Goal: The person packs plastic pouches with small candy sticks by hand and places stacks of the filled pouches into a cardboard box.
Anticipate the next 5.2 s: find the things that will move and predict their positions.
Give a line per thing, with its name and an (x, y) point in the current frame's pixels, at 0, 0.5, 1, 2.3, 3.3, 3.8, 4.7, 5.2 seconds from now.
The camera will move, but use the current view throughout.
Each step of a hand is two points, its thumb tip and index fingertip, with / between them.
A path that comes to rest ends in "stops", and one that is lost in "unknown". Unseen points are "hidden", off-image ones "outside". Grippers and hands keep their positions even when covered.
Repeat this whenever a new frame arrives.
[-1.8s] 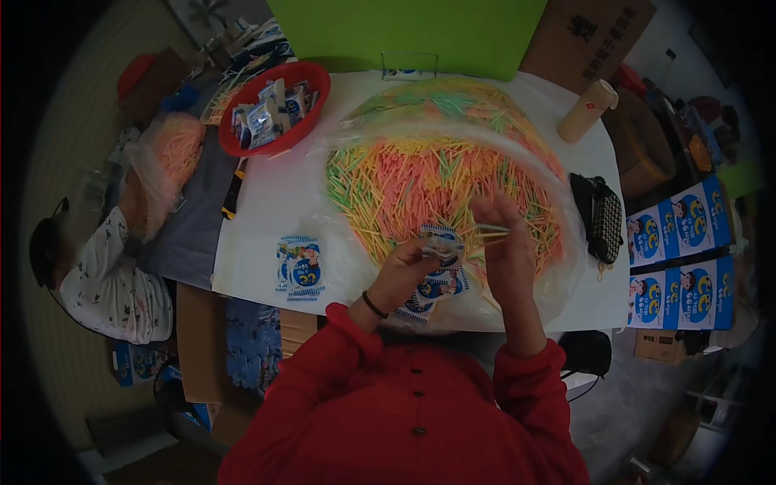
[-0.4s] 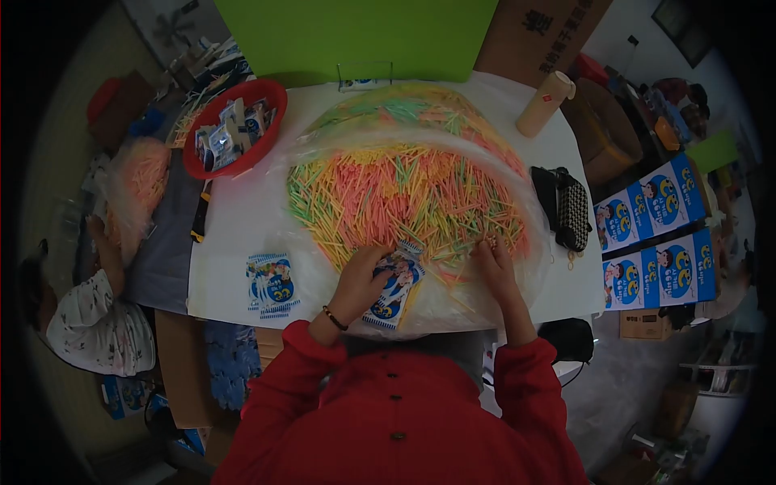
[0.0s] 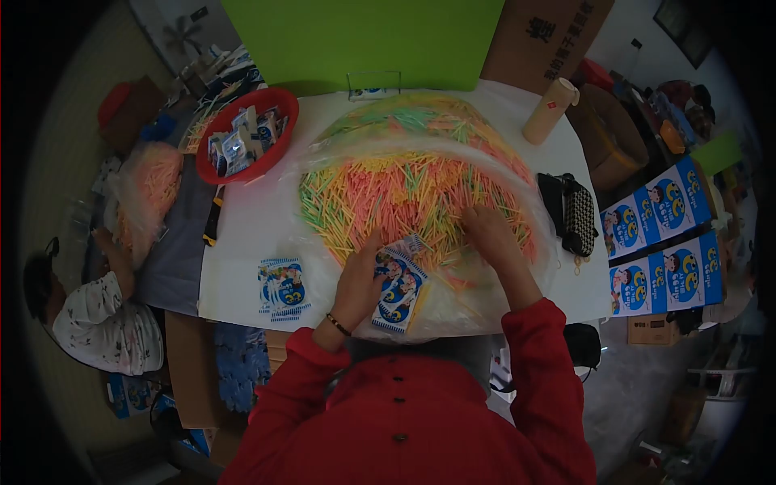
blue candy pouch: hidden (378, 270) (390, 274) (401, 267) (292, 288) (285, 289) stops
clear-backed blue candy pouch: (406, 249) (406, 249) (406, 249) (406, 249) (406, 249) (406, 249) (375, 220) (388, 244)
bunch of candy sticks: (491, 244) (479, 253) (483, 256) (425, 261) hidden hidden hidden hidden
bunch of candy sticks: hidden hidden hidden hidden hidden hidden (461, 243) (484, 241)
left hand: (382, 280)/(376, 232) (364, 272)/(357, 230) (378, 266)/(385, 262) (409, 277)/(418, 267) (304, 265)/(290, 244) (386, 247)/(376, 237) (373, 219)/(379, 212) (380, 234)/(392, 230)
right hand: (472, 228)/(471, 217) (474, 258)/(474, 249) (496, 245)/(484, 248) (420, 265)/(409, 259) (450, 252)/(449, 246) (418, 214)/(444, 210) (460, 245)/(461, 233) (486, 244)/(486, 232)

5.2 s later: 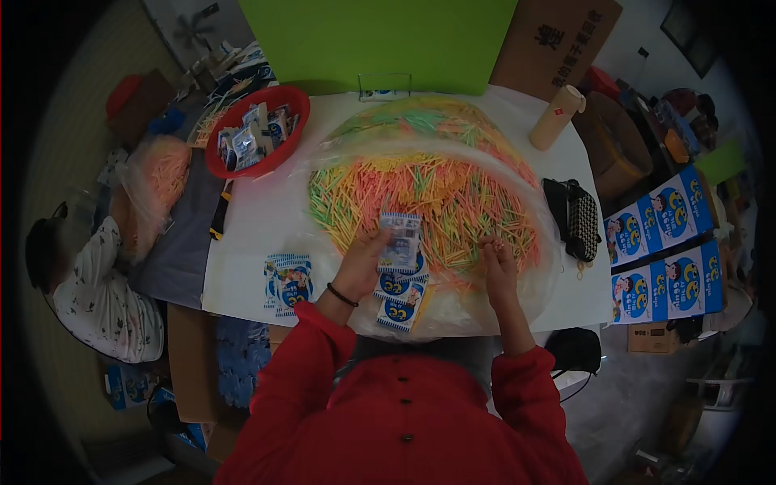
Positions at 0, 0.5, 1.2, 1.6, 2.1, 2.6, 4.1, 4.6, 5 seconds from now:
clear-backed blue candy pouch: (399, 240) (406, 256) (427, 262) (444, 243) (302, 278) (297, 285) stops
blue candy pouch: (410, 266) (410, 266) (410, 266) (410, 266) (410, 266) (402, 253) (470, 232) (415, 253) (424, 269)
bunch of candy sticks: (490, 242) (485, 251) (447, 250) (455, 240) hidden hidden hidden hidden hidden
bunch of candy sticks: hidden hidden hidden hidden hidden hidden hidden (477, 252) (498, 248)
left hand: (388, 232)/(400, 228) (398, 261)/(403, 256) (427, 269)/(436, 260) (441, 251)/(448, 229) (308, 273)/(296, 247) (399, 249)/(384, 249) (465, 213)/(474, 213) (410, 249)/(422, 243) (418, 266)/(427, 266)
right hand: (491, 245)/(492, 234) (481, 259)/(479, 253) (450, 250)/(442, 244) (459, 251)/(463, 229) (483, 249)/(483, 243) (441, 198)/(454, 197) (454, 248)/(452, 239) (470, 257)/(467, 252) (497, 246)/(490, 243)

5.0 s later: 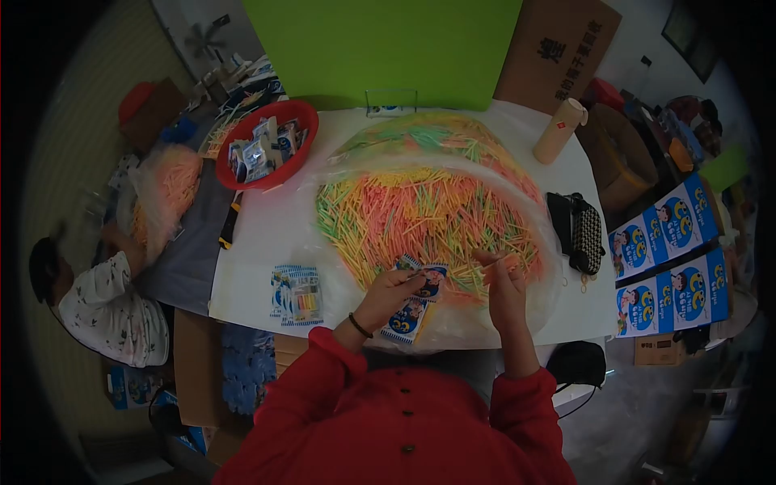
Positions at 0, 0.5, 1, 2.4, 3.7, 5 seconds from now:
blue candy pouch: (427, 283) (409, 285) (419, 286) (302, 292) (309, 290) (309, 290)
blue candy pouch: (406, 264) (406, 264) (406, 264) (406, 264) (369, 254) (369, 249)
bunch of candy sticks: (500, 262) (486, 266) (457, 275) hidden hidden hidden
left hand: (421, 280)/(430, 279) (409, 271)/(419, 275) (430, 296)/(438, 290) (316, 285)/(309, 264) (369, 257)/(374, 257) (358, 246)/(370, 242)
right hand: (499, 260)/(492, 257) (481, 270)/(477, 264) (467, 268)/(457, 268) (476, 267)/(475, 265) (475, 257)/(473, 250) (486, 264)/(484, 257)

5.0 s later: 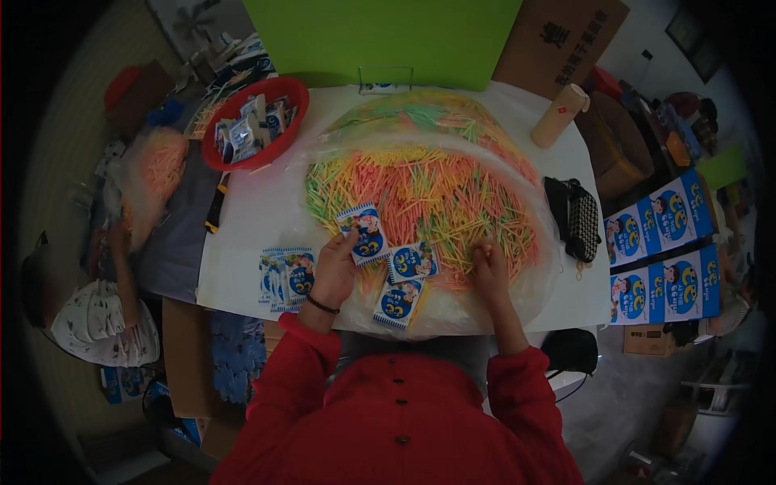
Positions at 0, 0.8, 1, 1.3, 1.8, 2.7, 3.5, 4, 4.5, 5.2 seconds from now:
blue candy pouch: (363, 233) (410, 262) (409, 260) (400, 259) (390, 255) (306, 274) stops
blue candy pouch: (412, 261) (412, 261) (412, 261) (412, 261) (412, 261) (412, 261) (402, 256) (390, 243) (391, 252) (401, 271)
bunch of candy sticks: (483, 246) (475, 240) (448, 247) (422, 247) hidden hidden hidden hidden hidden hidden
bunch of candy sticks: hidden hidden hidden hidden hidden hidden (477, 247) (483, 248) (498, 242) (435, 253)
left hand: (351, 228)/(362, 224) (400, 265)/(408, 264) (402, 271)/(409, 263) (404, 270)/(411, 261) (388, 257)/(394, 243) (412, 261)/(410, 250) (399, 250)/(400, 231) (372, 230)/(375, 209) (381, 251)/(389, 247) (408, 280)/(416, 271)
right hand: (483, 248)/(481, 241) (484, 236)/(472, 232) (460, 238)/(451, 239) (419, 254)/(410, 240) (449, 247)/(449, 214) (446, 248)/(455, 241) (468, 246)/(466, 238) (476, 251)/(475, 237) (499, 241)/(489, 236) (439, 244)/(428, 248)

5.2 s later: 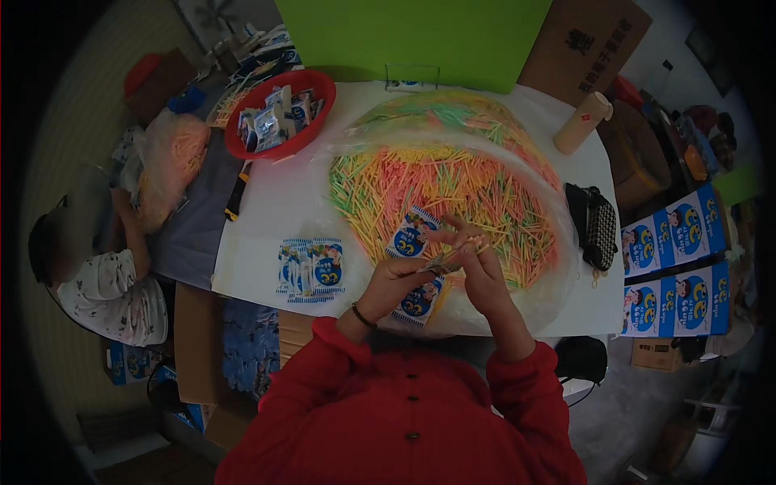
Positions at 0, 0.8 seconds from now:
blue candy pouch: (430, 267) (398, 263)
left hand: (430, 277)/(438, 268) (406, 272)/(401, 246)
right hand: (465, 243)/(454, 246) (441, 279)/(444, 269)

